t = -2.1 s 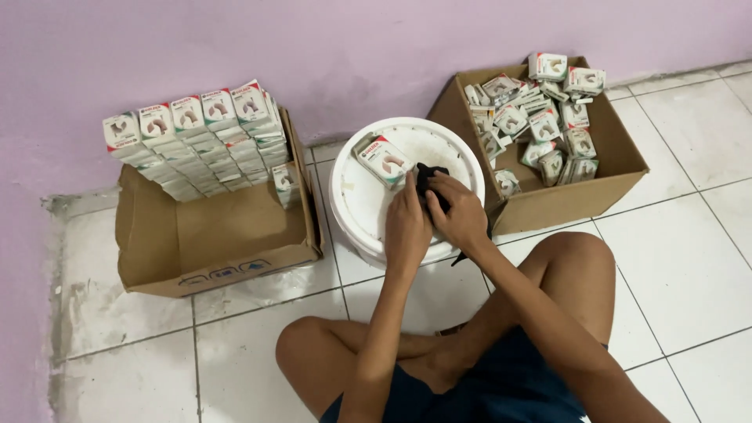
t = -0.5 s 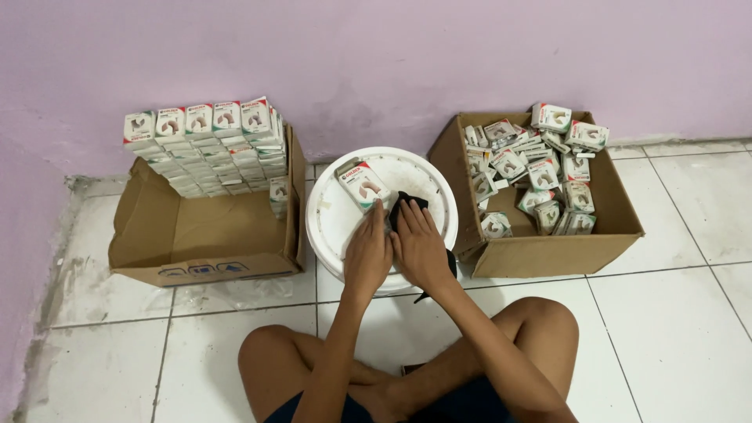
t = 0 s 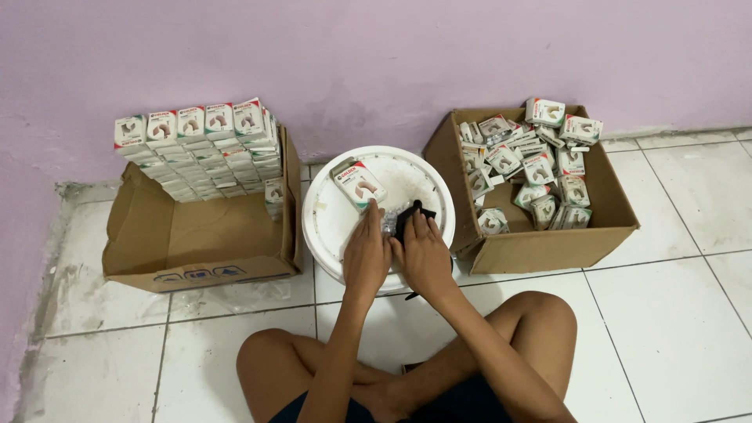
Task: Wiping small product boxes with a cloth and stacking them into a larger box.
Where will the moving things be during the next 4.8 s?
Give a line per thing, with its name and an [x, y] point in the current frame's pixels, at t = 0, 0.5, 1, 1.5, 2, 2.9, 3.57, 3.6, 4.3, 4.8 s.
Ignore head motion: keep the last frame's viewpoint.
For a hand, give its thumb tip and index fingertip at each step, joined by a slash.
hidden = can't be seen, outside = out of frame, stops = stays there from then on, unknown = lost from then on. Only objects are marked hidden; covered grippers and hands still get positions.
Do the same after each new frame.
clear plastic bag of clips: [390, 222] [386, 220] [386, 221] [385, 221] [385, 222] [383, 222] [387, 226] [387, 227] [390, 231] [377, 235]
left hand: [385, 238]/[372, 199] [386, 234]/[373, 201] [384, 237]/[374, 202] [384, 238]/[373, 201] [384, 238]/[373, 201] [382, 241]/[371, 199] [382, 249]/[379, 205] [382, 248]/[380, 206] [387, 234]/[385, 221] [377, 235]/[368, 210]
right hand: [389, 238]/[408, 217] [392, 225]/[398, 203] [392, 226]/[398, 206] [391, 225]/[397, 206] [390, 232]/[392, 214] [391, 232]/[395, 228] [388, 233]/[393, 238] [387, 234]/[392, 238] [415, 231]/[413, 220] [388, 243]/[387, 225]

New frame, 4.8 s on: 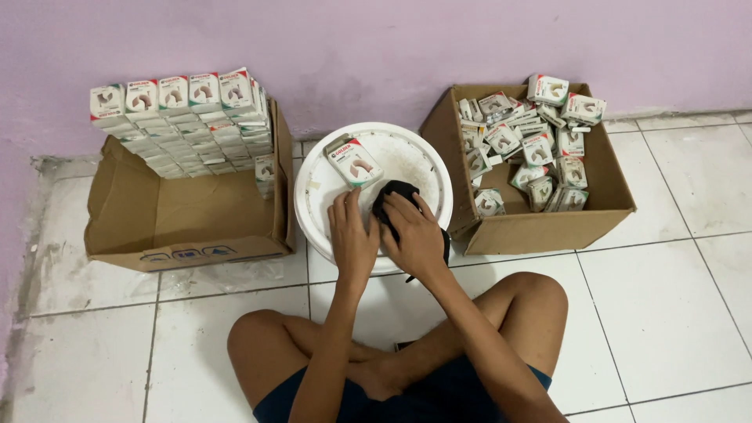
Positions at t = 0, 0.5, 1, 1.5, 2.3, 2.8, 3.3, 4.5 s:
black cloth: [397, 197] [381, 202] [386, 201] [396, 200] [389, 195] [423, 229] [424, 228] [388, 200]
left hand: [370, 216]/[361, 190] [357, 223]/[355, 209] [358, 218]/[356, 204] [354, 227]/[355, 211] [360, 224]/[361, 206] [360, 229]/[359, 206] [359, 231]/[353, 200] [358, 226]/[355, 201]
right hand: [382, 224]/[381, 205] [365, 231]/[364, 218] [366, 220]/[367, 209] [379, 218]/[375, 202] [377, 221]/[370, 208] [371, 225]/[364, 214] [370, 224]/[359, 213] [373, 222]/[357, 214]

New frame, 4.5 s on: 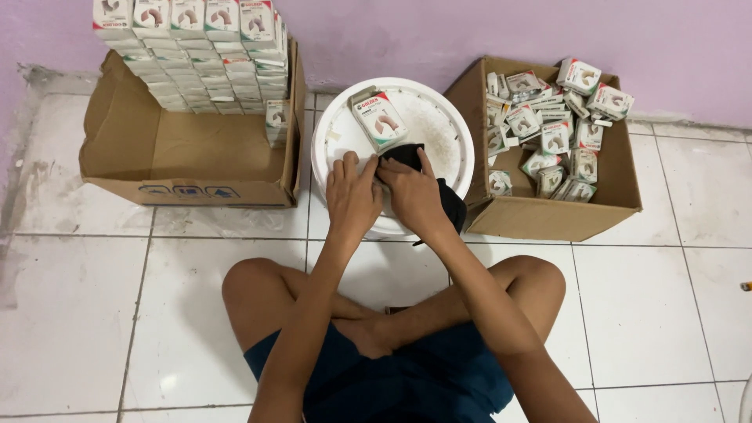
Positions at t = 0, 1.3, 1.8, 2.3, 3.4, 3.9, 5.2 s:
black cloth: [409, 162] [412, 153] [415, 167] [423, 206] [418, 161] [423, 158] [419, 165]
left hand: [374, 184]/[375, 159] [377, 171]/[374, 164] stops
right hand: [390, 182]/[375, 172] [395, 177]/[383, 159] [398, 189]/[385, 170] [417, 177]/[396, 168] [410, 170]/[402, 152] [410, 170]/[401, 154] [402, 181]/[395, 180]

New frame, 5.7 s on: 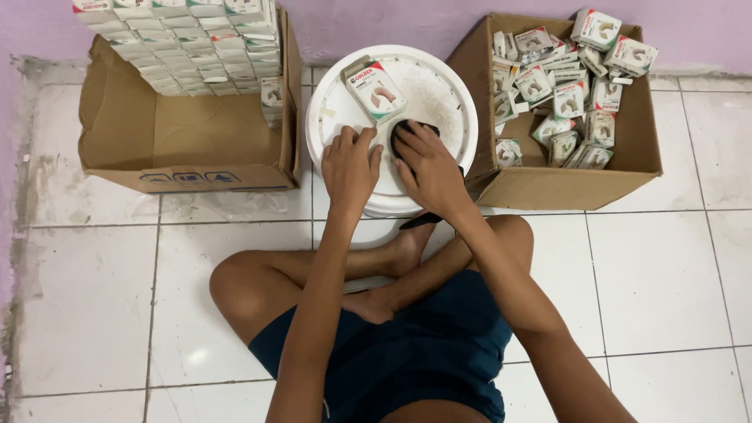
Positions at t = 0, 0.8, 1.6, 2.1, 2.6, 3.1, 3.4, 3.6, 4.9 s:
black cloth: [408, 135] [416, 152] [422, 120] [426, 178] [473, 166] stops
small white product box: [375, 90] [375, 90] [375, 90] [375, 90] [375, 90] [370, 96] [379, 101] [383, 100] [371, 112]
clear plastic bag of clips: [387, 143] [407, 140] [403, 143] [408, 143] [393, 150] [410, 145] [429, 127] [446, 92] [412, 123]
left hand: [379, 146]/[374, 135] [381, 146]/[374, 135] [380, 146]/[374, 135] [375, 143]/[373, 133] [356, 137]/[355, 117] [388, 110]/[362, 80] [365, 129]/[378, 95] [378, 117]/[391, 95] [402, 134]/[397, 129]
right hand: [395, 160]/[394, 143] [411, 155]/[408, 163] [393, 156]/[412, 122] [426, 153]/[424, 179] [384, 172]/[391, 120] [398, 166]/[402, 115] [423, 139]/[437, 96] [438, 97]/[466, 65] [408, 95]/[398, 98]

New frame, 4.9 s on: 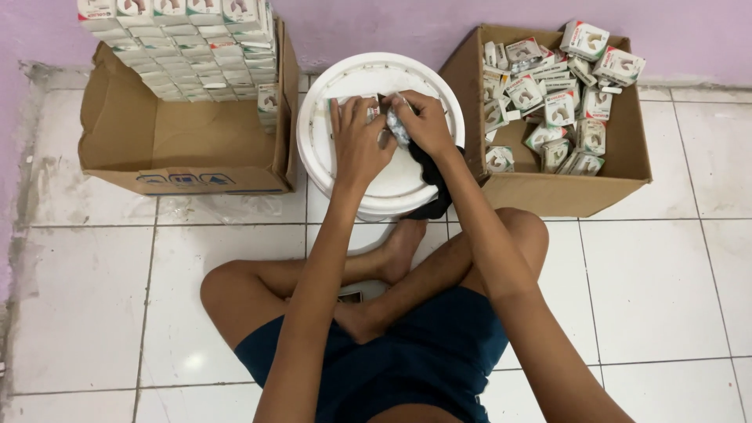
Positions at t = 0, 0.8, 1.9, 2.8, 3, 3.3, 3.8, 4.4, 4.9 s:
left hand: [390, 136]/[384, 132] [382, 143]/[376, 133] [380, 135]/[363, 94] [377, 124]/[357, 90] [377, 123]/[356, 91] [376, 126]/[363, 92] [379, 128]/[365, 96] [378, 125]/[362, 95] [360, 122]/[353, 96]
right hand: [393, 97]/[384, 100] [385, 107]/[395, 101] [391, 120]/[383, 104] [387, 114]/[380, 98] [390, 118]/[387, 103] [387, 119]/[381, 108] [385, 120]/[380, 108] [386, 132]/[382, 94] [393, 140]/[388, 112]

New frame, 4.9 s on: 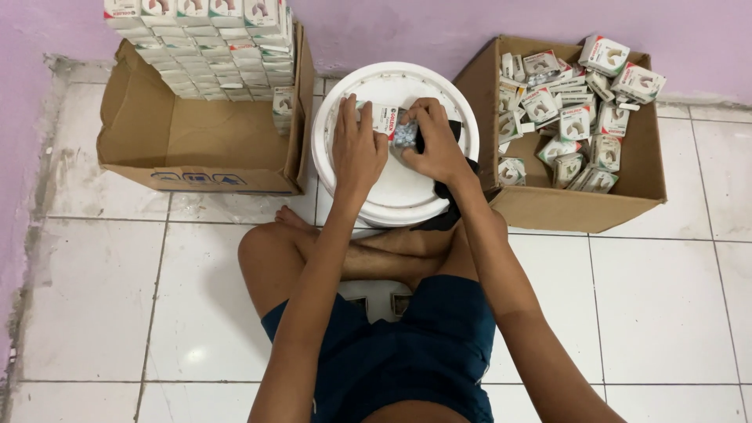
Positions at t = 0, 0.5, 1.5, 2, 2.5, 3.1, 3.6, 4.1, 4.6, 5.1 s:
small white product box: [376, 121] [378, 118] [379, 122] [386, 131] [386, 135] [386, 132] [390, 128] [393, 134] stops
left hand: [375, 132]/[369, 106] [388, 132]/[368, 105] [396, 132]/[369, 111] [385, 128]/[367, 119] [384, 131]/[372, 110] [383, 129]/[373, 109] [390, 123]/[380, 98] [397, 129]/[384, 111] [401, 134]/[392, 117] [396, 137]/[392, 121]
right hand: [407, 152]/[404, 123] [404, 136]/[409, 111] [405, 142]/[397, 109] [411, 123]/[419, 111] [406, 123]/[406, 111] [407, 127]/[409, 99] [417, 117]/[410, 99] [419, 117]/[406, 106] [421, 117]/[422, 101] [421, 118]/[417, 110]

